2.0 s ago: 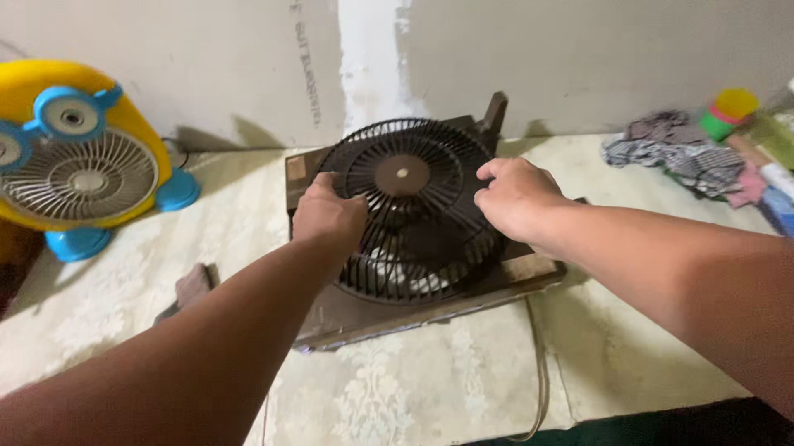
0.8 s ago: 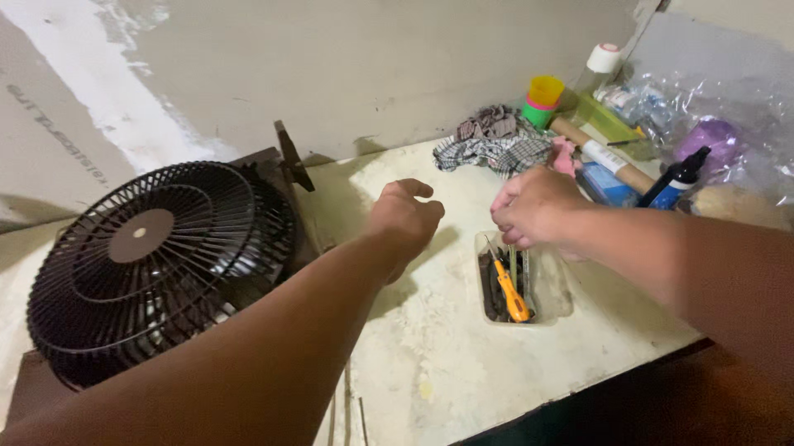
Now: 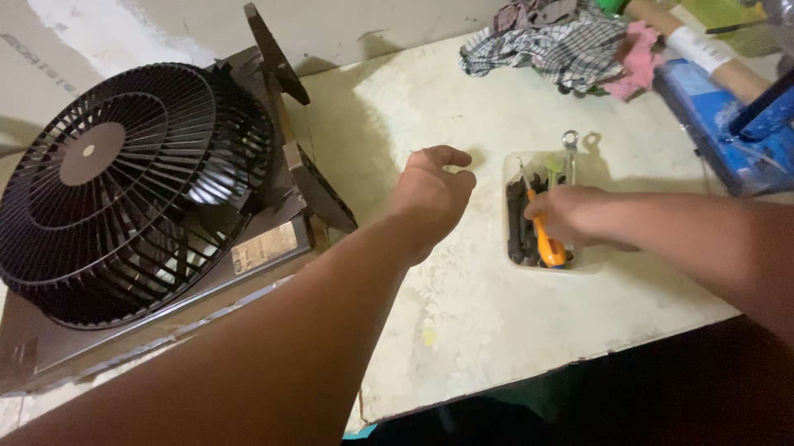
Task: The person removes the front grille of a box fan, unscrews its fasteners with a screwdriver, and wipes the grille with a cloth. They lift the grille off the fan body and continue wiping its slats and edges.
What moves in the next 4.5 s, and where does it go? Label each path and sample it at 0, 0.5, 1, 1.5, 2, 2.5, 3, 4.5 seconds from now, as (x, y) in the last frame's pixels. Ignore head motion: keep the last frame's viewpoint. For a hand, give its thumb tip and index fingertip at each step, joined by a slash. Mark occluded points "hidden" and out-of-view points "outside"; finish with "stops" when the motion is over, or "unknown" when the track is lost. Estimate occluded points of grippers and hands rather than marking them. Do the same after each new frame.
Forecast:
orange-handled screwdriver: (541, 228) (536, 218) (480, 82) (183, 0) (149, 47) (152, 69) (158, 76) (112, 59)
left hand: (465, 183)/(465, 164) (450, 189)/(452, 170) (379, 108)/(384, 94) (162, 129)/(145, 106) (185, 182)/(125, 131) (196, 211)/(125, 156) (195, 206)/(115, 146) (187, 202)/(111, 138)
right hand: (560, 223)/(530, 218) (546, 244)/(537, 244) (506, 118)/(496, 120) (266, 29)/(291, 43) (246, 70)/(268, 72) (245, 103)/(261, 90) (241, 105)/(257, 93) (196, 83)/(232, 72)

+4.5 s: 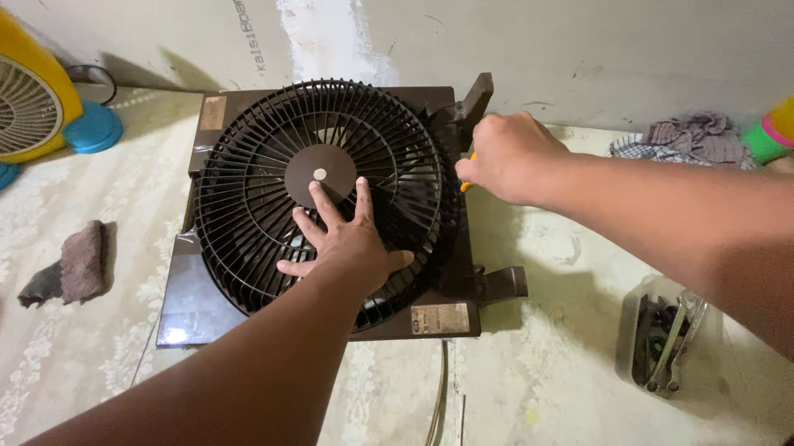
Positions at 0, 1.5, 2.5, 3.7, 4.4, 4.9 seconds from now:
orange-handled screwdriver: (468, 178) (474, 165) (468, 169) (480, 149) stops
left hand: (415, 264)/(365, 180) (416, 262)/(359, 179) (414, 265)/(360, 182) (422, 257)/(368, 173) (423, 254)/(368, 168) (416, 249)/(440, 186)
right hand: (461, 171)/(491, 171) (467, 163)/(489, 143) (448, 168)/(471, 162) (475, 153)/(484, 128) (471, 135)/(487, 120) (478, 129)/(498, 122)

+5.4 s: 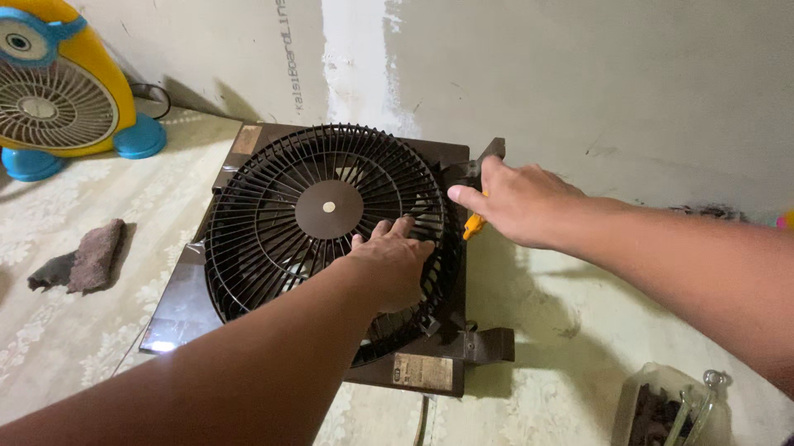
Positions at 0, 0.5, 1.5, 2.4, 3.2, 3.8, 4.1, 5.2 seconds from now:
orange-handled screwdriver: (475, 222) (475, 212) (473, 217) (486, 212) (525, 264) (513, 301) (505, 301) (504, 306)
left hand: (409, 294)/(430, 254) (395, 279)/(431, 249) (422, 274)/(428, 264) (421, 286)/(427, 272) (416, 285)/(421, 279) (411, 278)/(424, 262) (413, 276)/(428, 261) (418, 278)/(432, 257)
right hand: (457, 201)/(492, 193) (466, 192)/(484, 191) (464, 207)/(480, 195) (482, 213)/(492, 194) (488, 233)/(492, 234) (461, 256)/(474, 260) (456, 256)/(471, 259) (459, 261)/(467, 263)

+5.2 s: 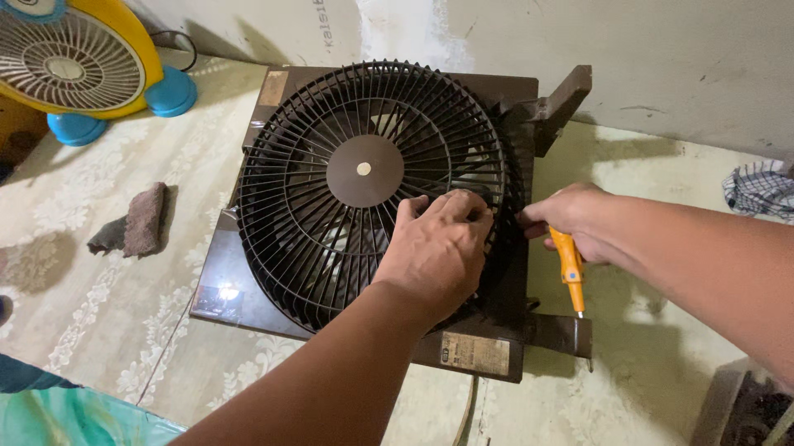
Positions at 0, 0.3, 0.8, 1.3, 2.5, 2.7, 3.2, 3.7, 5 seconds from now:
left hand: (472, 251)/(490, 225) (471, 250)/(490, 222) (472, 252)/(491, 221) (474, 248)/(494, 219) (477, 247)/(493, 216) (476, 243)/(493, 214) (464, 246)/(479, 216) (461, 242)/(476, 211) (411, 271)/(361, 182)

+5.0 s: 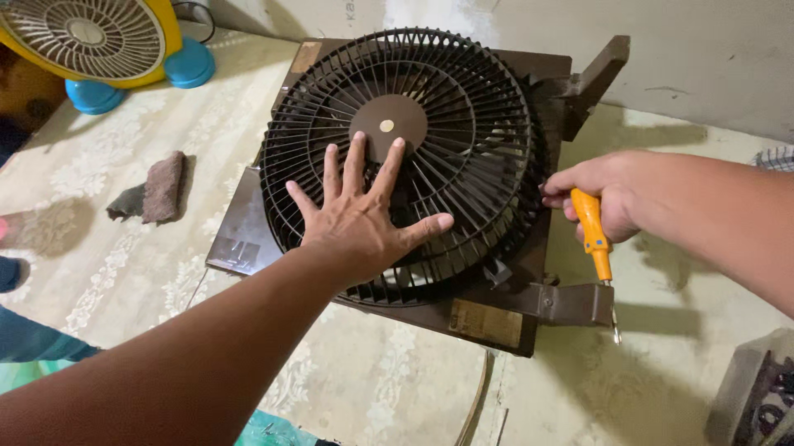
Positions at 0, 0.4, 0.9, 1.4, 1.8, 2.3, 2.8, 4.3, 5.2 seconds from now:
orange-handled screwdriver: (597, 245) (610, 249) (607, 244) (608, 253) (612, 250) (641, 244) (667, 242) outside (98, 0)
small screw: hidden hidden hidden hidden (543, 192) (545, 175) (538, 164) outside outside
left hand: (453, 227)/(401, 142) (449, 237)/(401, 150) (437, 239)/(392, 150) (434, 240)/(391, 155) (435, 242)/(390, 155) (442, 242)/(398, 157) (433, 254)/(437, 196) outside outside
right hand: (554, 190)/(564, 205) (561, 194)/(561, 218) (558, 190)/(563, 204) (551, 202)/(555, 216) (550, 199)/(548, 203) (554, 175)/(553, 189) (550, 168)/(548, 174) outside outside

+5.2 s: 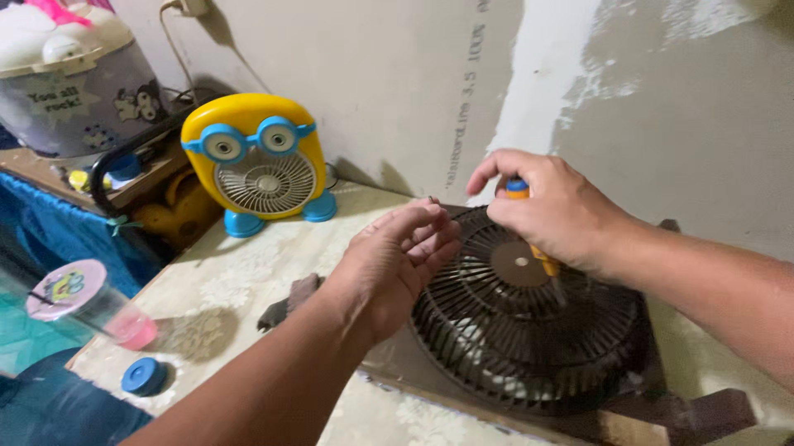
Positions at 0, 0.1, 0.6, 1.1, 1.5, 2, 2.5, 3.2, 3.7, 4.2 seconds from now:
orange-handled screwdriver: (541, 250) (486, 245) (339, 251) (345, 297) (340, 311) (343, 307) (351, 300) (355, 299) (367, 280) (442, 238)
small screw: (433, 201) (398, 208) (278, 271) (251, 331) (262, 340) stops
left hand: (427, 210)/(429, 208) (384, 219)/(390, 215) (255, 278)/(263, 277) (243, 338)/(243, 336) (255, 347)/(251, 345) (259, 346)/(257, 342) (259, 345)/(254, 341) (245, 344)/(252, 341) (260, 310)/(259, 305) (346, 293)/(347, 301)
right hand: (487, 211)/(476, 197) (456, 212)/(444, 190) (337, 225)/(342, 195) (316, 259)/(302, 253) (311, 278)/(295, 276) (317, 277)/(302, 273) (326, 270)/(311, 265) (332, 268)/(316, 262) (352, 245)/(339, 236) (449, 206)/(450, 189)

